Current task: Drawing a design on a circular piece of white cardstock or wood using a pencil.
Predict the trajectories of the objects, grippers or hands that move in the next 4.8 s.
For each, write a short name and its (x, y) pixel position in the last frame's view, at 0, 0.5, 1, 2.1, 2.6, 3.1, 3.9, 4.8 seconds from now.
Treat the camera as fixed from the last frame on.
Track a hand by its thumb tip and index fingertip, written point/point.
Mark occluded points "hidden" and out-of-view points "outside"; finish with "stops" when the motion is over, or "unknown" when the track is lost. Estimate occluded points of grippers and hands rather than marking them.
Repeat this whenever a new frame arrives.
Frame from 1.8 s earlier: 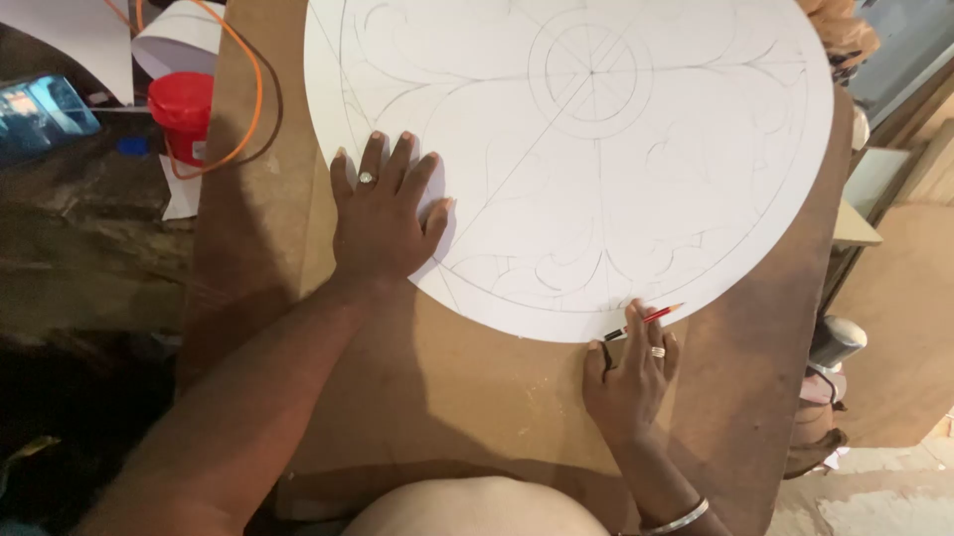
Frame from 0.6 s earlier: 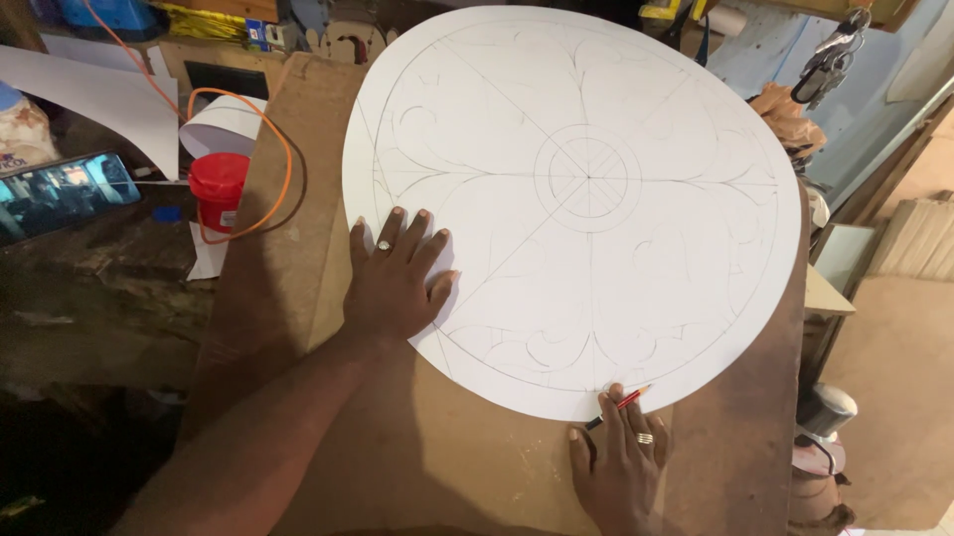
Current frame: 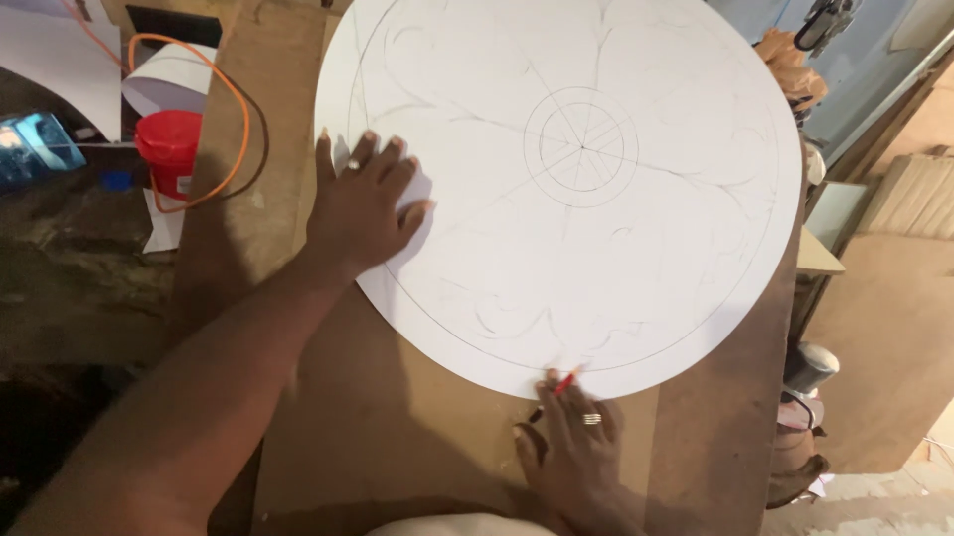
round white sheet with pencil design: (581, 147) (558, 207) (560, 253) (613, 247) (611, 243) (621, 243) stops
red and black pencil: (556, 393) (485, 418) (482, 374) (498, 323) (528, 309) (535, 291) stops
left hand: (424, 205)/(409, 159) (428, 187)/(405, 127) (424, 171)/(416, 121) (449, 237)/(438, 167) stops
right hand: (521, 429)/(545, 383) (470, 454)/(465, 428) (481, 389)/(474, 369) (495, 333)/(490, 312) (527, 313)/(521, 298) (531, 296)/(527, 282) stops

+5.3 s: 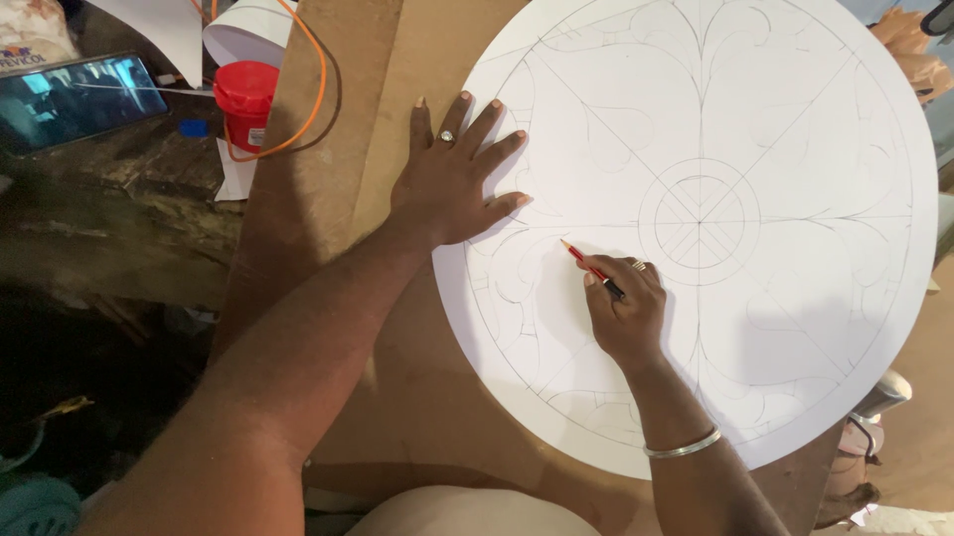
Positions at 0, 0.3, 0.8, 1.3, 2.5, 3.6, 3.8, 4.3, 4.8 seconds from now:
red and black pencil: (593, 268) (593, 268) (596, 265) (598, 263) (595, 262) (607, 259) (600, 259) (611, 259) (619, 257)
right hand: (590, 276)/(585, 264) (590, 274)/(585, 263) (594, 272)/(590, 261) (596, 268)/(592, 257) (593, 268)/(589, 257) (603, 264)/(602, 251) (598, 267)/(595, 256) (605, 265)/(604, 251) (615, 263)/(611, 251)

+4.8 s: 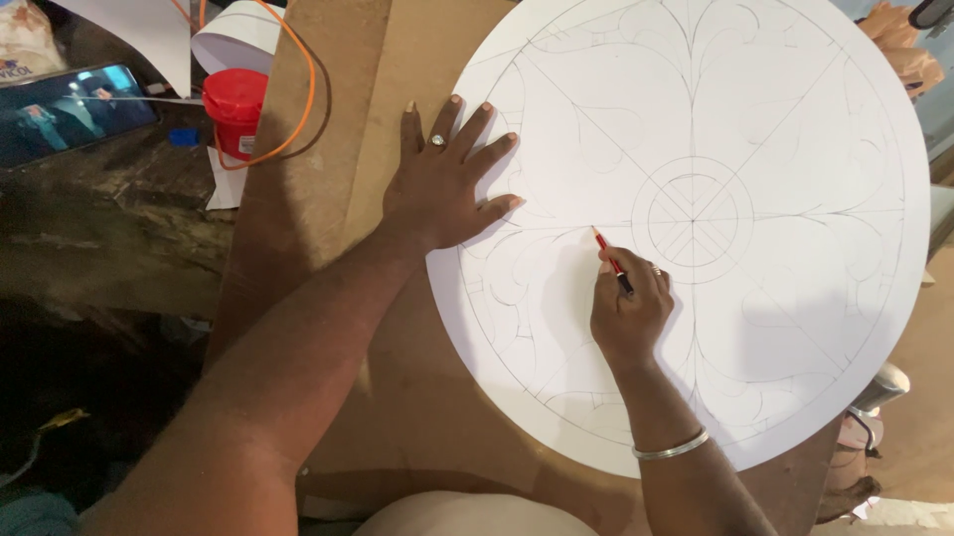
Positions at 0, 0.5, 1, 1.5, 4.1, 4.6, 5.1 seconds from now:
round white sheet with pencil design: (692, 222) (692, 222) (692, 222) (692, 222) (528, 311) (586, 323) (572, 326)
red and black pencil: (613, 261) (599, 262) (590, 266) (595, 271) hidden (615, 206) (579, 211)
left hand: (515, 203)/(509, 135) (516, 203)/(509, 134) (515, 204)/(508, 136) (510, 204)/(504, 137) (511, 158)/(520, 88) (502, 212)/(530, 138) (485, 223)/(497, 154)
right hand: (609, 266)/(605, 255) (597, 268)/(593, 257) (586, 273)/(582, 263) (592, 282)/(581, 272) (801, 371)/(775, 348) (603, 217)/(598, 209) (574, 209)/(567, 209)

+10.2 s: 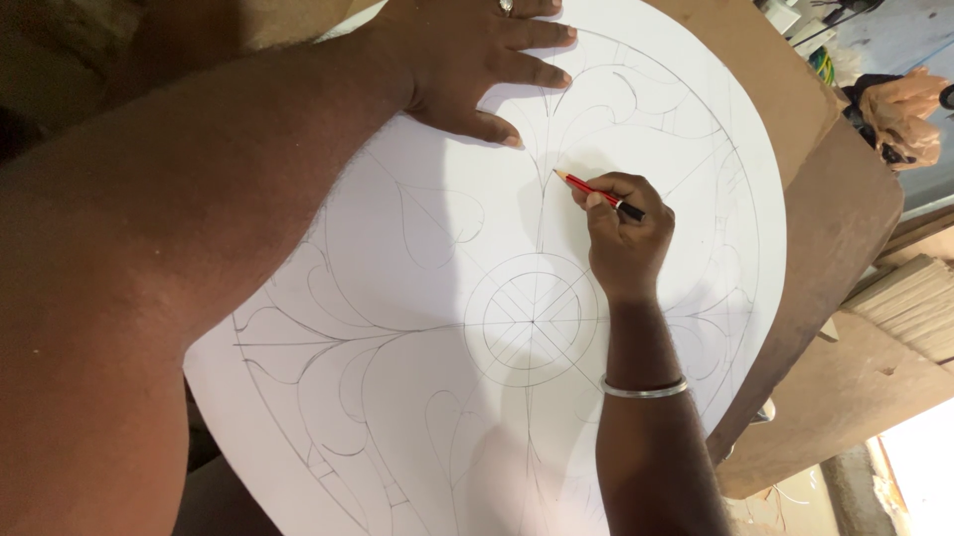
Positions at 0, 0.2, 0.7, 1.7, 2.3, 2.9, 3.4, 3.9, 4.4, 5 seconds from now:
right hand: (599, 194)/(594, 185) (597, 194)/(593, 183) (596, 195)/(591, 183) (592, 200)/(589, 192) (588, 209)/(583, 203) (592, 201)/(588, 192) (601, 192)/(596, 179) (596, 189)/(591, 176) (588, 199)/(586, 190) (600, 185)/(596, 177)

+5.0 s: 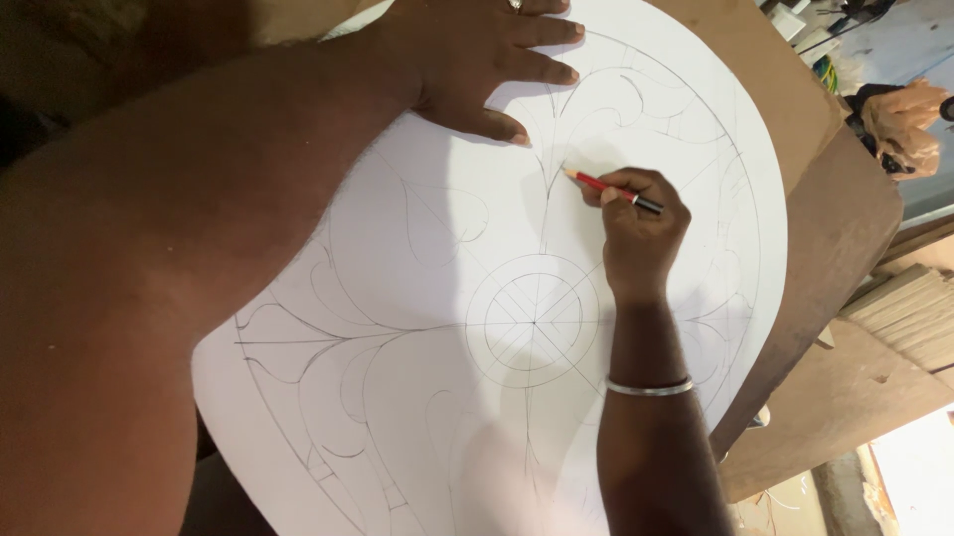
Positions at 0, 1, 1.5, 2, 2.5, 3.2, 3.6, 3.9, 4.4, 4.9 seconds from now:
red and black pencil: (613, 191) (615, 149) (614, 147) (616, 144) (617, 140) (612, 138) (609, 144) (611, 147) (611, 135) (639, 166)
right hand: (611, 190)/(608, 181) (615, 149)/(607, 142) (613, 147)/(606, 140) (615, 142)/(607, 133) (616, 138)/(610, 129) (611, 138)/(605, 128) (608, 141)/(600, 133) (610, 143)/(602, 135) (609, 131)/(603, 124) (632, 171)/(630, 155)

